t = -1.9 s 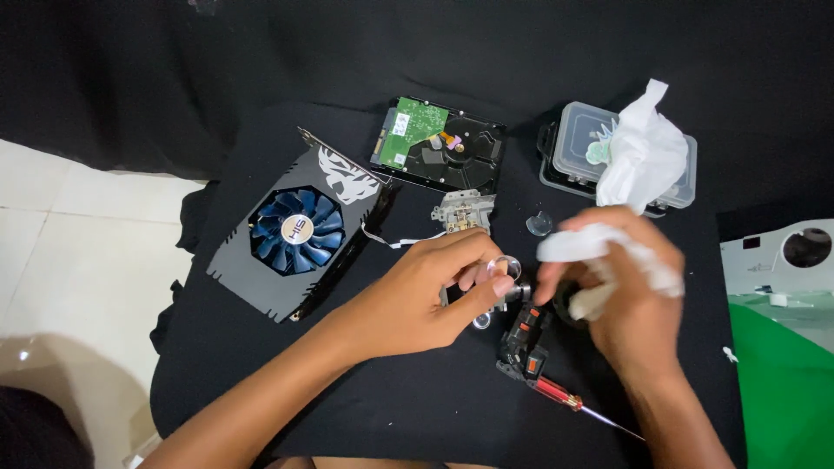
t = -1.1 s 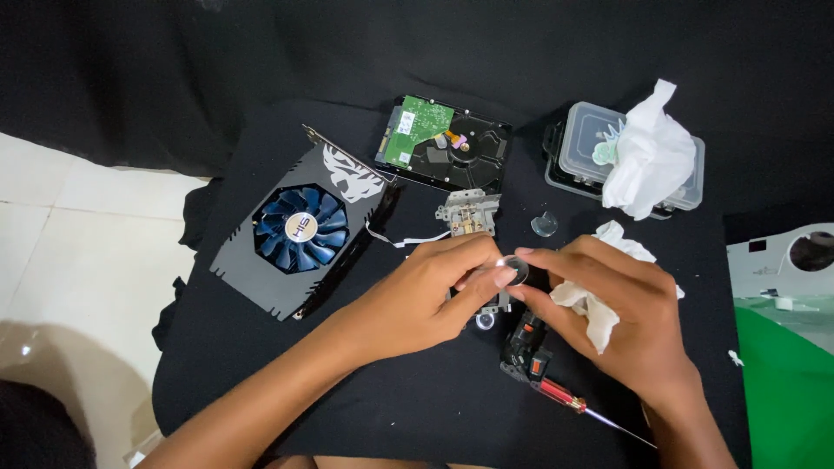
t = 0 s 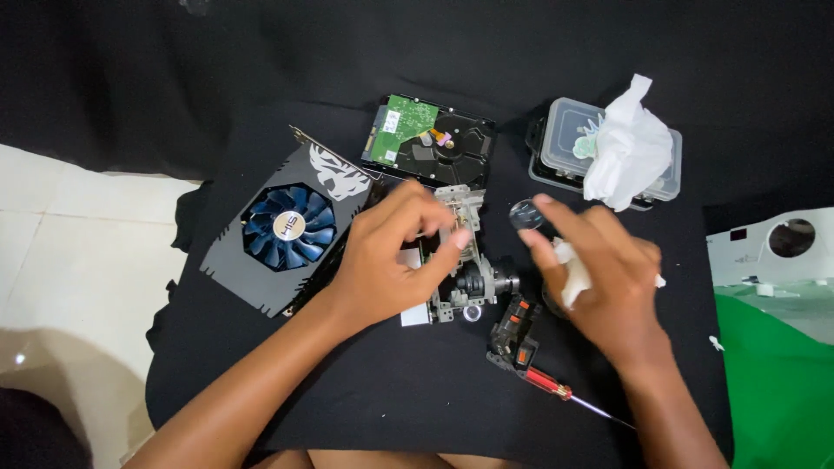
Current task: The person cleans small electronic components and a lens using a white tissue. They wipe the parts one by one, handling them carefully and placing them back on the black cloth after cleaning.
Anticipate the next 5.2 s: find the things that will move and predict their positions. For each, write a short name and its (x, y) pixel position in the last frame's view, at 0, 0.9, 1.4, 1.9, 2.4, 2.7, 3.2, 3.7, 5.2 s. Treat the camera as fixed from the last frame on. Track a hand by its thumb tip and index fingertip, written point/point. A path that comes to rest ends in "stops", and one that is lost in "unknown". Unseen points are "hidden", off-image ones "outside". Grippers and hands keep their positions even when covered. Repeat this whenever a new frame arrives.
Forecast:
larger clear round lens: (526, 215) (486, 235) (490, 236) (493, 237) (539, 213) (534, 216) (536, 216) hidden (542, 228)
small round lens with pale rim: (472, 311) (472, 311) (472, 311) (472, 311) (472, 311) (472, 311) (472, 311) (472, 311) (492, 261)
crumpled off-white tissue: (572, 271) (543, 284) (545, 281) (548, 283) (579, 239) (572, 241) (570, 240) (564, 266) (569, 290)
left hand: (465, 238)/(444, 231) (476, 250)/(485, 216) (476, 250)/(492, 216) (475, 249)/(491, 219) (465, 235)/(473, 199) (462, 233)/(469, 199) (458, 230)/(466, 198) (456, 225)/(464, 196) (490, 266)/(493, 251)
right hand: (525, 234)/(541, 202) (498, 253)/(497, 215) (494, 257)/(500, 220) (495, 258)/(509, 223) (544, 224)/(550, 201) (545, 224)/(544, 204) (542, 230)/(544, 205) (511, 253)/(528, 257) (508, 261)/(494, 261)

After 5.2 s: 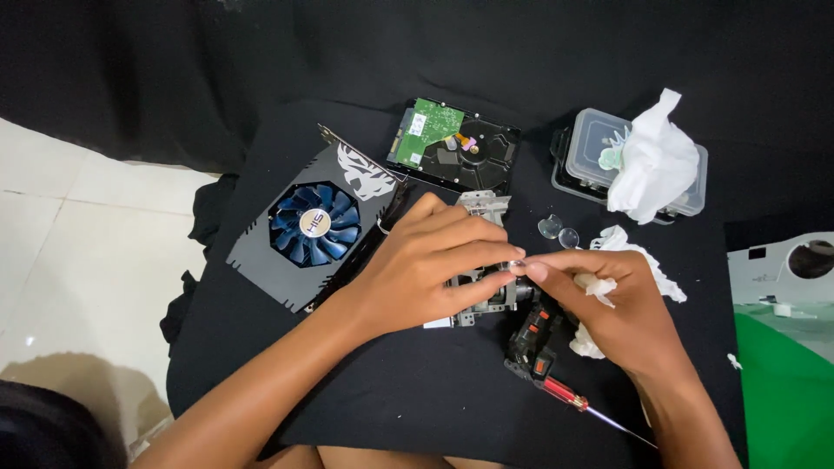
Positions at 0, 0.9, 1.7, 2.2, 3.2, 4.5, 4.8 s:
small round lens with pale rim: (517, 267) (514, 260) (520, 264) (520, 265) (526, 278) stops
crumpled off-white tissue: (593, 300) (534, 293) (533, 300) (541, 302) (548, 296) (559, 300) (564, 302)
left hand: (516, 272)/(520, 257) (516, 269)/(512, 249) (518, 263)/(519, 256) (516, 261)/(520, 252) (528, 281)/(523, 265) (529, 289)/(524, 272) (530, 288)/(521, 272)
right hand: (531, 268)/(516, 267) (549, 268)/(528, 244) (532, 274)/(531, 228) (536, 266)/(527, 227) (544, 258)/(530, 225) (544, 257)/(531, 222) (551, 260)/(533, 229)

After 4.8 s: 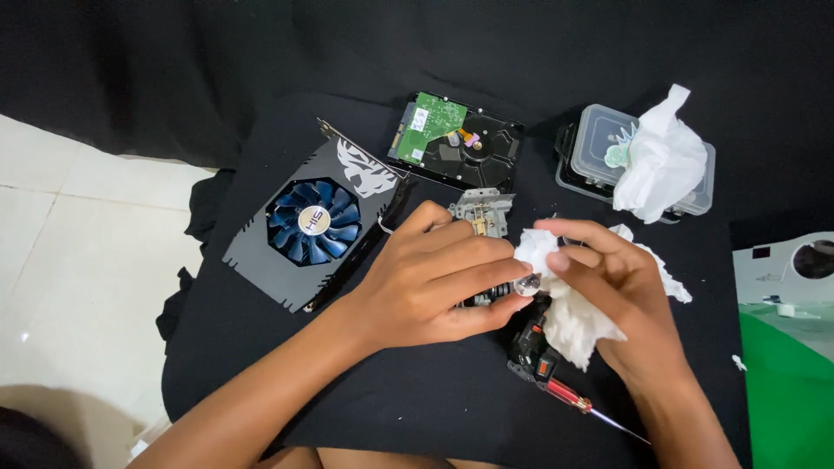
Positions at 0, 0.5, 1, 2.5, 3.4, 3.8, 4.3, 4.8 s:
crumpled off-white tissue: (566, 302) (576, 304) (576, 301) (574, 300) (560, 305) (560, 307) (553, 313) (545, 323)
right hand: (553, 260)/(534, 227) (563, 265)/(541, 227) (564, 260)/(542, 225) (558, 258)/(539, 228) (543, 263)/(525, 231) (544, 263)/(524, 232) (538, 268)/(514, 238) (523, 279)/(505, 235)

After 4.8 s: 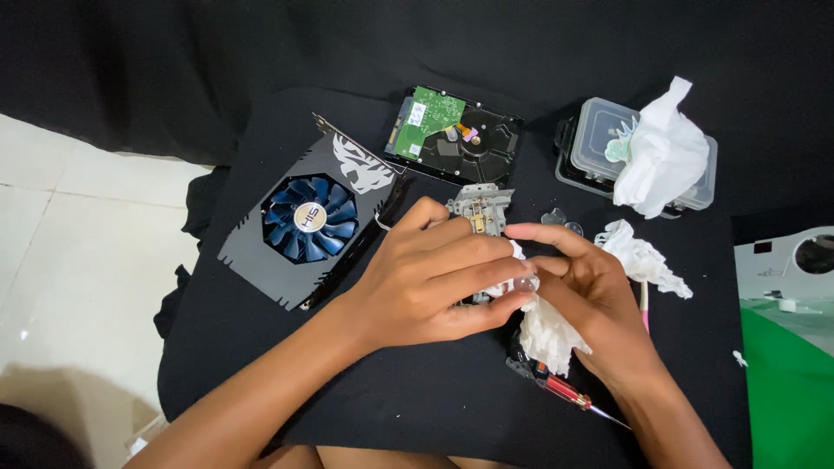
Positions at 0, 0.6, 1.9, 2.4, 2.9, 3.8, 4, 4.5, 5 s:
small round lens with pale rim: (526, 283) (525, 284) (523, 263) (522, 253) (519, 253) (510, 258) (514, 261) (518, 262) (510, 242)
crumpled off-white tissue: (545, 319) (535, 331) (547, 299) (552, 293) (555, 289) (533, 297) (543, 300) (543, 300) (565, 250)
left hand: (532, 286)/(519, 271) (530, 284)/(519, 271) (526, 264)/(524, 255) (515, 265)/(532, 241) (509, 264)/(528, 241) (514, 262)/(516, 267) (516, 263)/(529, 271) (514, 265)/(532, 255) (503, 254)/(510, 235)
right hand: (522, 275)/(504, 231) (508, 279)/(491, 239) (524, 267)/(536, 228) (533, 255)/(537, 214) (538, 254)/(555, 231) (518, 270)/(528, 241) (522, 269)/(536, 243) (524, 265)/(537, 239) (576, 231)/(580, 187)

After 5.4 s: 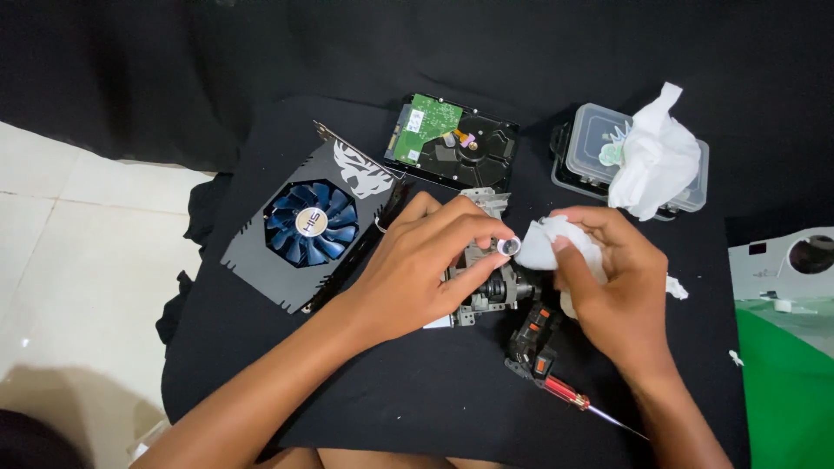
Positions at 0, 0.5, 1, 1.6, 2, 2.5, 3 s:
small round lens with pale rim: (509, 245) (524, 266) (524, 271) (515, 265) (559, 300) (508, 271) (572, 231)
crumpled off-white tissue: (558, 249) (551, 252) (541, 256) (522, 306) (545, 352) (552, 366) (552, 366)
left hand: (504, 257)/(512, 236) (519, 275)/(526, 259) (521, 281)/(527, 261) (504, 263)/(523, 259) (486, 237)/(500, 209) (461, 210)/(472, 187) (460, 214)/(471, 192)
right hand: (556, 238)/(554, 220) (557, 228)/(547, 199) (548, 238)/(531, 218) (522, 274)/(516, 252) (570, 306)/(559, 311) (517, 284)/(507, 270) (572, 231)/(588, 237)

